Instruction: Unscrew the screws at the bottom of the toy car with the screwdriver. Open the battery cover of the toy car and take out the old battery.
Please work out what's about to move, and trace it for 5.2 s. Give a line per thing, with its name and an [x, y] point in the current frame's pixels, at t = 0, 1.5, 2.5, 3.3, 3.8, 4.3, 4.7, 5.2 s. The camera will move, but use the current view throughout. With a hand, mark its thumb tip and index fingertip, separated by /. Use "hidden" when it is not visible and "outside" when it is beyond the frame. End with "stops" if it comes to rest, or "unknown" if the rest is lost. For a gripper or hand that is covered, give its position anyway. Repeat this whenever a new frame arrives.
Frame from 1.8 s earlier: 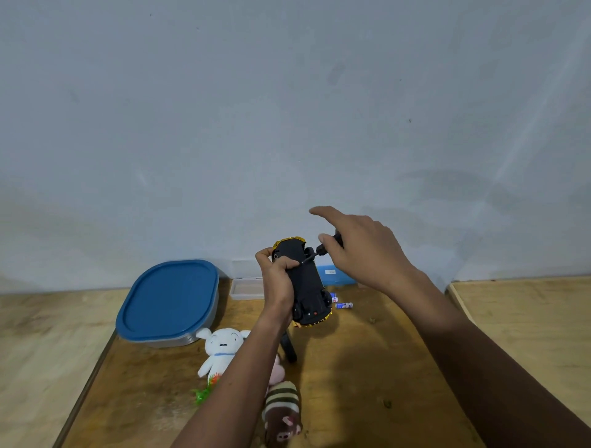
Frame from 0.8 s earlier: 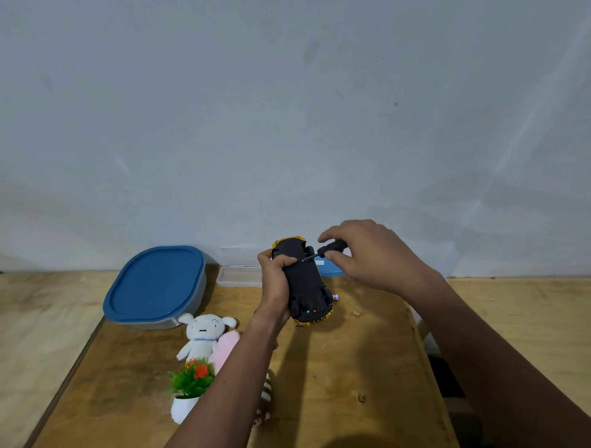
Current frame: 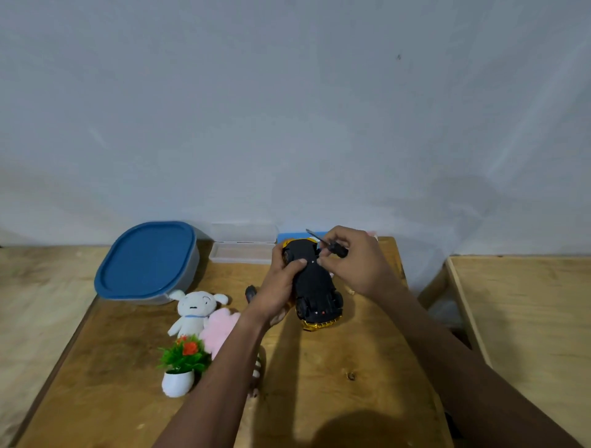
black and yellow toy car: [312, 284] [331, 318] [331, 358] [331, 358] [332, 356] [312, 344] [305, 342] [297, 339]
black screwdriver: [331, 245] [344, 276] [397, 339] [396, 350] [398, 348] [397, 354] stops
black battery cover: [314, 281] [332, 315] [332, 356] [333, 356] [334, 354] [315, 339] [312, 336] [338, 340]
left hand: [306, 259]/[301, 246] [330, 296]/[327, 275] [326, 336]/[325, 322] [329, 334]/[329, 327] [327, 329]/[334, 326] [301, 317]/[307, 312] [298, 320]/[303, 310] [293, 327]/[290, 308]
right hand: [322, 260]/[321, 251] [338, 298]/[337, 282] [387, 344]/[394, 349] [388, 351]/[396, 349] [382, 346]/[396, 331] [311, 347]/[313, 320] [307, 348]/[313, 325] [343, 339]/[333, 323]

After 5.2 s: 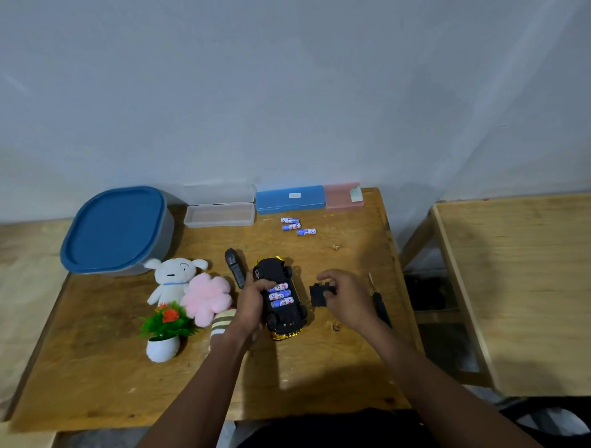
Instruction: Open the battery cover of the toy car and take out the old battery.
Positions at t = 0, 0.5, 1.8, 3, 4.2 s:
black and yellow toy car: [280, 297] [285, 300] [286, 287] [278, 288] [278, 281]
blue and white AA battery: [278, 287] [283, 291] [285, 278] [294, 279] [307, 274]
blue and white AA battery: [280, 295] [285, 298] [284, 286] [277, 286] [293, 276]
blue and white AA battery: [283, 302] [287, 305] [287, 294] [278, 295] [282, 286]
left hand: [274, 286]/[271, 268] [278, 286]/[278, 270] [275, 268]/[276, 253] [271, 269]/[268, 249] [268, 265]/[261, 247]
right hand: [327, 293]/[316, 279] [322, 290]/[319, 275] [289, 283]/[291, 272] [272, 286]/[274, 281] [290, 273]/[290, 278]

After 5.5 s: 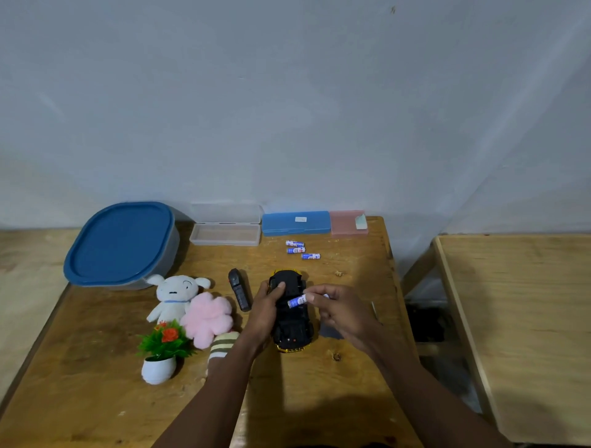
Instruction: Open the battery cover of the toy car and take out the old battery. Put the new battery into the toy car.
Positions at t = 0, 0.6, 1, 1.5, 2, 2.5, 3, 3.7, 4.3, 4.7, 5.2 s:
black and yellow toy car: [290, 310] [290, 309] [290, 274] [290, 274] [290, 274] [290, 274] [290, 274] [290, 274] [290, 274] [290, 299] [288, 304]
blue and white AA battery: hidden [321, 290] hidden hidden hidden hidden hidden [341, 232] [340, 224] stops
blue and white AA battery: hidden [328, 302] hidden hidden hidden hidden hidden hidden [351, 217] stops
blue and white AA battery: [297, 301] [322, 303] hidden hidden hidden hidden hidden hidden [351, 225] stops
left hand: [284, 284]/[288, 283] [283, 289]/[273, 271] [305, 262]/[298, 245] [339, 236]/[334, 233] [334, 236]/[331, 233] [333, 241]/[340, 238] [334, 240]/[339, 238] [333, 234]/[330, 227] [327, 236]/[328, 227] [281, 267]/[281, 255] [285, 291]/[282, 286]
right hand: [308, 296]/[302, 295] [310, 280]/[305, 284] [342, 237]/[341, 252] [353, 233]/[354, 230] [366, 251]/[365, 241] [355, 205]/[357, 201] [335, 227]/[337, 225] [351, 229]/[349, 222] [349, 238]/[348, 226] [304, 246]/[304, 241] [315, 261]/[312, 258]

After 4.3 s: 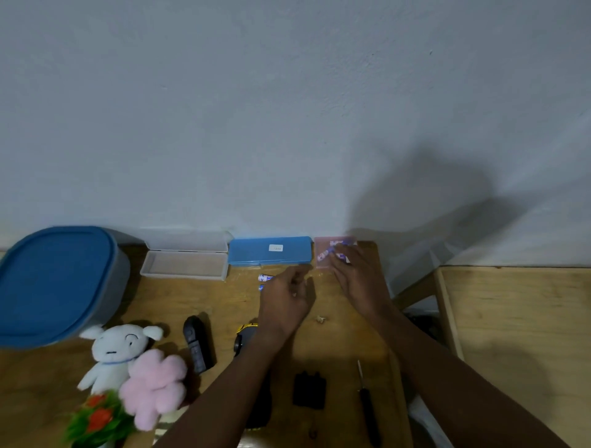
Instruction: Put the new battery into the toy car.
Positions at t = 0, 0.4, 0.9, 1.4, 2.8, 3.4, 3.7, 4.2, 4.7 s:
black and yellow toy car: [251, 369] [249, 382] [249, 384] [235, 389] [120, 418] [174, 392] [199, 377] [196, 361] [206, 366]
blue and white AA battery: hidden hidden [284, 303] [269, 357] [159, 402] [186, 403] [202, 393] [210, 360] [219, 365]
left hand: [305, 280]/[307, 267] [245, 323]/[247, 307] [249, 355]/[247, 344] [238, 353]/[237, 348] [138, 335]/[200, 331] [171, 339]/[219, 328] [191, 335]/[229, 330] [197, 328]/[223, 332] [200, 331]/[234, 332]
right hand: [334, 273]/[333, 257] [278, 289]/[279, 280] [291, 306]/[287, 302] [276, 356]/[274, 351] [185, 382]/[185, 369] [210, 395]/[220, 375] [219, 387]/[233, 383] [268, 298]/[264, 288] [269, 305]/[266, 299]

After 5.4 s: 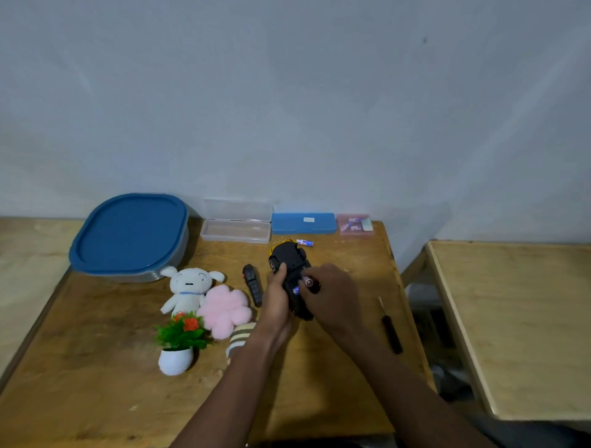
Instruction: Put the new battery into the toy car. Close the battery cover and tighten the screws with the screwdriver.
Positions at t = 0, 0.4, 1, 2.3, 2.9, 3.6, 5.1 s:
black and yellow toy car: [293, 279] [292, 277] [296, 274] [286, 275] [298, 283] [299, 284] [307, 311]
blue and white AA battery: [297, 290] [301, 285] [307, 278] [288, 280] [301, 290] [301, 291] [309, 317]
blue and white AA battery: [308, 282] [299, 283] [300, 274] [285, 274] [299, 283] [299, 284] [309, 310]
blue and white AA battery: [305, 243] [305, 243] [305, 243] [305, 247] [305, 272] [301, 274] [310, 302]
left hand: [283, 266]/[293, 268] [284, 264]/[290, 266] [283, 265]/[285, 261] [274, 259]/[289, 264] [289, 265]/[310, 270] [288, 265]/[308, 270] [309, 297]/[308, 291]
right hand: [303, 281]/[302, 277] [293, 284]/[296, 271] [291, 280]/[320, 245] [307, 250]/[300, 243] [312, 273]/[316, 268] [310, 270]/[312, 268] [343, 311]/[341, 291]

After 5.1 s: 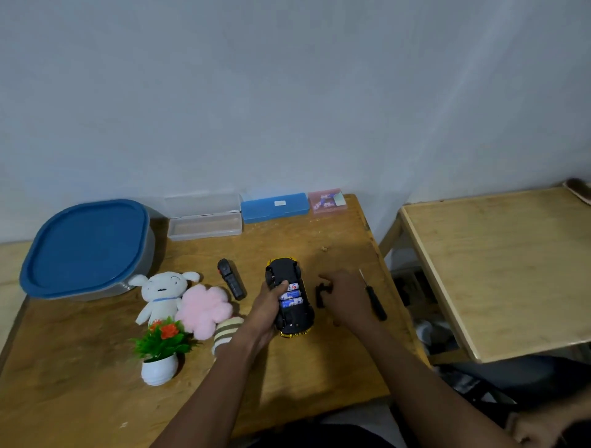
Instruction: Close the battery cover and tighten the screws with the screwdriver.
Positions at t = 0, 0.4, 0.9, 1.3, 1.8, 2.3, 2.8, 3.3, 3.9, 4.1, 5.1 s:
black and yellow toy car: [289, 297] [297, 302] [278, 291] [272, 286] [270, 284] [274, 283] [296, 289] [334, 297] stops
black screwdriver: [373, 297] [373, 297] [373, 297] [373, 297] [373, 297] [373, 297] [373, 297] [383, 282] stops
black battery cover: [322, 296] [323, 295] [298, 260] [271, 276] [269, 278] [273, 279] [296, 286] [332, 297] stops
blue and white AA battery: [292, 302] [297, 308] [278, 298] [273, 295] hidden hidden hidden hidden hidden hidden hidden
blue and white AA battery: [291, 295] [297, 301] [277, 290] hidden hidden hidden hidden hidden hidden hidden hidden
blue and white AA battery: [291, 287] [298, 294] [277, 281] hidden hidden hidden hidden hidden hidden hidden hidden
left hand: [288, 283]/[287, 276] [298, 287]/[298, 283] [269, 266]/[290, 278] [258, 256]/[285, 266] [258, 254]/[282, 263] [263, 256]/[282, 259] [292, 271]/[294, 268] [329, 280]/[328, 278] [329, 279]/[326, 278] [329, 280]/[326, 279] [331, 281]/[331, 280]
right hand: [324, 290]/[320, 271] [326, 302]/[322, 284] [305, 263]/[302, 250] [285, 266]/[273, 261] [281, 267]/[268, 261] [278, 269]/[274, 266] [302, 280]/[310, 258] [355, 288]/[360, 281] [369, 294]/[366, 284] [367, 291]/[366, 285] [365, 285]/[363, 283]

